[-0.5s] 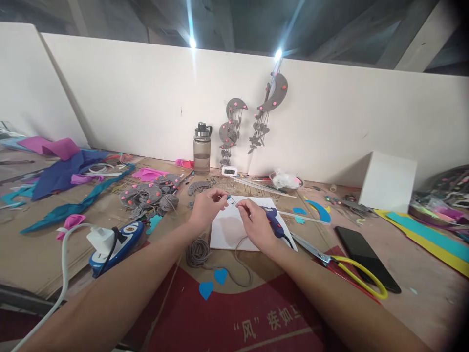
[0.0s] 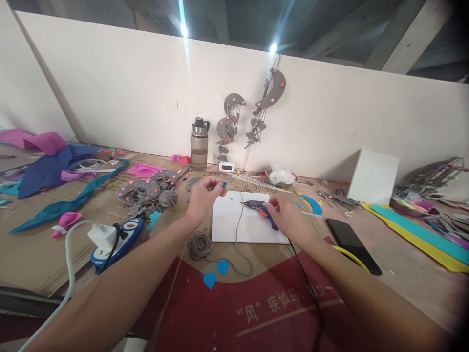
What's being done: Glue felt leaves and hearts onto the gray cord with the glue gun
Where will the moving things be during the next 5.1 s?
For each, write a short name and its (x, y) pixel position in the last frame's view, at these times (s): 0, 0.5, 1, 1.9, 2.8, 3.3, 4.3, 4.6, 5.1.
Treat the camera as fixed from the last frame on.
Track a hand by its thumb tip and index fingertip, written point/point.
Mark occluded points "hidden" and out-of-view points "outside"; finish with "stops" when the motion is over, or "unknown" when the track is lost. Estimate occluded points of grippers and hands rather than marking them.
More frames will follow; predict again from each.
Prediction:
blue hot glue gun: (262, 208) (263, 205) (272, 191) (251, 196) (251, 197) (251, 197) (252, 197) (253, 198) (258, 195)
small blue felt piece: (224, 185) (226, 191) (227, 197) (225, 185) stops
left hand: (223, 183)/(222, 184) (227, 188)/(224, 190) (229, 195)/(225, 197) (224, 185)/(221, 185) stops
right hand: (267, 205)/(268, 206) (264, 212)/(271, 214) (268, 205)/(271, 201) (248, 208)/(247, 206) (247, 210)/(247, 206) (248, 210)/(247, 207) (247, 211)/(246, 208) (248, 210)/(248, 208) (257, 205)/(258, 208)

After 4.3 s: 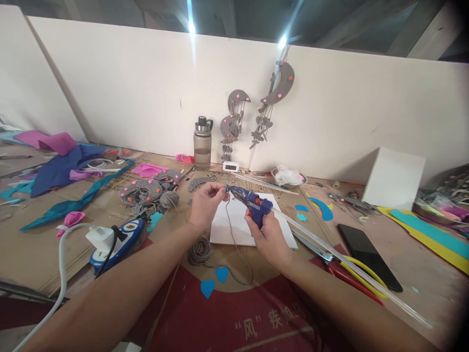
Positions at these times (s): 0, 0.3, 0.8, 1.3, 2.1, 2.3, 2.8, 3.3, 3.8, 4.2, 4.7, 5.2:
blue hot glue gun: (254, 201) (256, 202) (262, 199) (260, 207) (271, 211) stops
small blue felt piece: (226, 190) (226, 189) (225, 186) (228, 190) (233, 192) (234, 192) (235, 194) (233, 194) (234, 196) (235, 198) (233, 196) (232, 193)
left hand: (226, 188)/(224, 189) (226, 188)/(224, 189) (223, 186)/(222, 187) (227, 193)/(229, 193) (232, 191)/(231, 189) (231, 198)/(235, 192) (235, 192)/(233, 194) (234, 192)/(232, 193) (235, 193)/(233, 195) (237, 195)/(239, 196) (233, 193)/(231, 197) (233, 191)/(229, 193)
right hand: (249, 216)/(248, 212) (250, 215)/(250, 212) (260, 208)/(261, 212) (264, 203)/(268, 206) (238, 189)/(238, 192) (238, 190)/(238, 192) (240, 191)/(240, 194) stops

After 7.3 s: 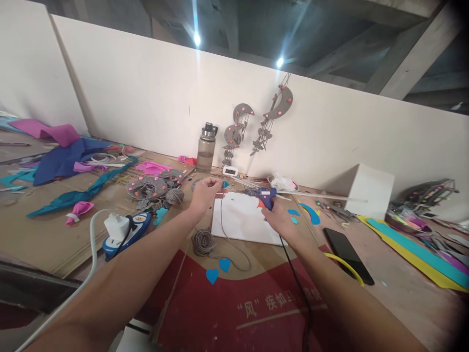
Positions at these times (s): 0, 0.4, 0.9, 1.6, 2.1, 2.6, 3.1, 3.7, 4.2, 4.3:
blue hot glue gun: (264, 196) (250, 184) (246, 188) (246, 189) (247, 188) (244, 189) (245, 189) (248, 190) (251, 187) (254, 186)
right hand: (265, 209)/(265, 204) (245, 196)/(246, 190) (241, 198)/(242, 195) (240, 198)/(242, 194) (240, 199)/(243, 194) (238, 200)/(241, 195) (239, 200)/(242, 196) (241, 199)/(244, 195) (243, 197)/(246, 193) (247, 196)/(249, 193)

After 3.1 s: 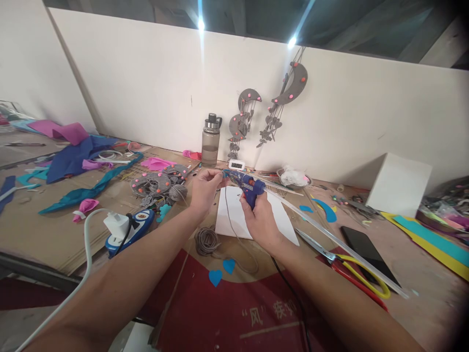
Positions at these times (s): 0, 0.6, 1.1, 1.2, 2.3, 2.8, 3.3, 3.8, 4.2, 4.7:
blue hot glue gun: (249, 186) (252, 186) (257, 183) (260, 182) (273, 204) stops
small blue felt piece: (225, 173) (225, 173) (223, 172) (223, 172) (234, 178) (237, 183) (240, 184) stops
gray cord: (232, 229) (233, 229) (233, 228) (233, 228) (235, 232) (240, 234) stops
left hand: (225, 174)/(222, 175) (225, 174)/(223, 175) (222, 172)/(218, 175) (222, 173)/(219, 175) (231, 180)/(231, 180) (236, 181)/(233, 183) (241, 181)/(240, 182) (239, 181)/(237, 184) (238, 182)/(238, 185) (241, 182)/(241, 186)
right hand: (244, 197)/(247, 192) (246, 196)/(249, 192) (248, 193)/(252, 189) (253, 192)/(255, 189) (238, 184)/(240, 186) (245, 182)/(245, 187) (247, 182)/(248, 187) (245, 183)/(247, 189) stops

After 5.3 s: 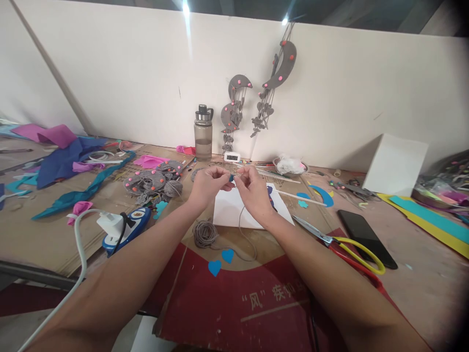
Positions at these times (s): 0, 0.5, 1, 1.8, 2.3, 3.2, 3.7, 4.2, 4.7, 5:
blue hot glue gun: (270, 195) (270, 195) (270, 195) (270, 195) (270, 195) (270, 195) (270, 195) (259, 189) (262, 174) (256, 169)
small blue felt piece: (232, 178) (233, 177) (232, 183) (234, 190) (233, 190) (234, 186) (225, 176) (223, 169) (223, 174) (220, 172)
gray cord: (240, 226) (239, 226) (240, 227) (239, 227) (238, 227) (238, 224) (239, 225) (225, 218) stops
left hand: (232, 174)/(230, 177) (232, 174)/(230, 176) (236, 179)/(231, 181) (236, 188)/(233, 189) (236, 187)/(233, 188) (235, 183)/(232, 185) (226, 174)/(223, 175) (222, 168)/(219, 170) stops
right hand: (237, 179)/(238, 174) (238, 177)/(237, 178) (239, 181)/(237, 184) (238, 191)/(238, 193) (238, 190)/(237, 192) (239, 186)/(237, 187) (229, 189)/(226, 195) (259, 191)/(266, 192) (261, 186)/(264, 184) (250, 186)/(251, 175)

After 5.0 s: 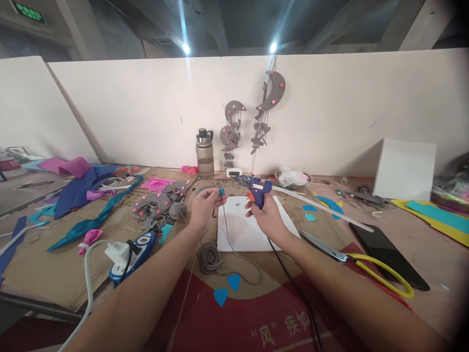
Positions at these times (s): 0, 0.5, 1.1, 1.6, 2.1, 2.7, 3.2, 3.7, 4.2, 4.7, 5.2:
blue hot glue gun: (256, 188) (247, 194) (246, 197) (245, 197) (246, 198) (246, 198) (246, 198) (246, 198) (246, 198) (253, 193) (264, 198)
right hand: (252, 204)/(252, 192) (244, 209)/(242, 206) (242, 210)/(241, 207) (242, 212)/(241, 208) (242, 211)/(241, 208) (242, 212)/(241, 209) (242, 212)/(241, 209) (242, 212)/(241, 209) (241, 213)/(241, 210) (247, 205)/(250, 202) (263, 203)/(267, 212)

